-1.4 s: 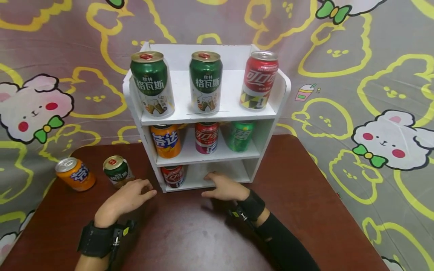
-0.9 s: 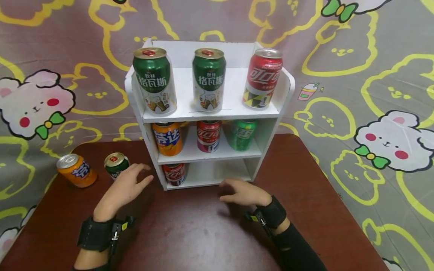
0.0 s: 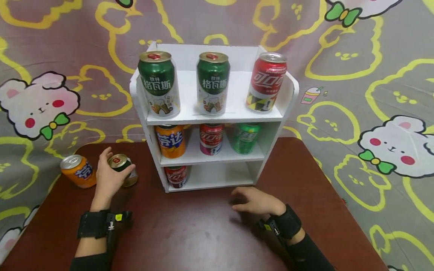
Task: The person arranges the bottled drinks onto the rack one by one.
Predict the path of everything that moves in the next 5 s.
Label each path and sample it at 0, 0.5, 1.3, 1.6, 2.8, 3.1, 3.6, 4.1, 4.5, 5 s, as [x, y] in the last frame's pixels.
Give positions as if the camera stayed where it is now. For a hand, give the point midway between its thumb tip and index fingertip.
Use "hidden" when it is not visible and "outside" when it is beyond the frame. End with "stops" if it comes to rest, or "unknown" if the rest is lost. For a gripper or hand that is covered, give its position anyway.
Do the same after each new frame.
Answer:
green and white kvass can: [123, 170] [123, 170] [125, 172] [134, 173] [148, 183] [159, 186] [185, 190] [208, 188] [212, 181] [211, 179]
left hand: [119, 156] [121, 159] [125, 165] [136, 168] [155, 181] [166, 185] [193, 191] [215, 188] [217, 180] [215, 177]
right hand: [231, 202] [238, 203] stops

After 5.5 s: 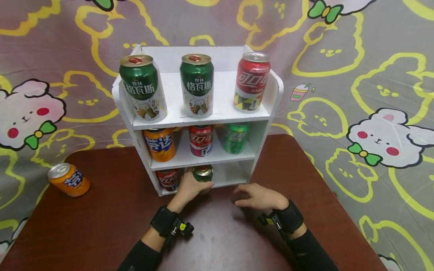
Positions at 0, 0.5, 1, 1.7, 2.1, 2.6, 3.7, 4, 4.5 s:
left hand: [205, 173] [206, 171] [203, 170] [202, 171] [203, 172] [203, 173] [200, 173] [197, 183] [188, 205]

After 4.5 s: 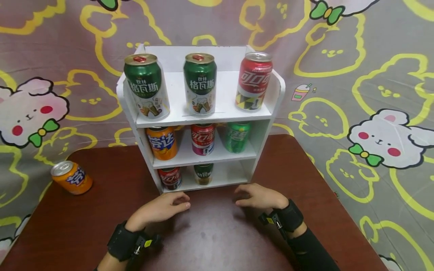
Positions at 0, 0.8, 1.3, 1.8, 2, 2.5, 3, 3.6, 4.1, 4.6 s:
orange Fanta can: [71, 178] [71, 178] [71, 178] [71, 178] [71, 178] [71, 177] [72, 177] [73, 181] [84, 180] [94, 176]
left hand: [190, 203] [144, 190] [102, 176] [82, 188] [73, 188] [67, 177] [69, 171] [68, 174] [81, 175] [94, 168]

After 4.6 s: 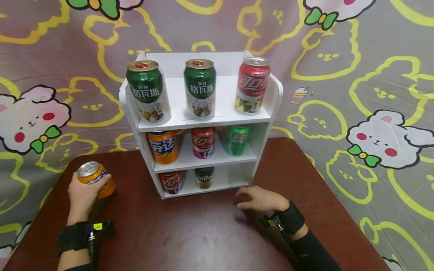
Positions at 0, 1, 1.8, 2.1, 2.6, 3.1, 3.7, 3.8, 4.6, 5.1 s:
orange Fanta can: [96, 180] [107, 177] [132, 185] [148, 186] [178, 188] [205, 197] [218, 192] [220, 191] [230, 180] [230, 177]
left hand: [95, 172] [114, 170] [139, 178] [156, 181] [186, 184] [213, 194] [224, 192] [226, 191] [234, 179] [235, 178]
right hand: [236, 203] [235, 203] [236, 202] [236, 202] [237, 200] [238, 199] [238, 201] [238, 201] [243, 198] [247, 195]

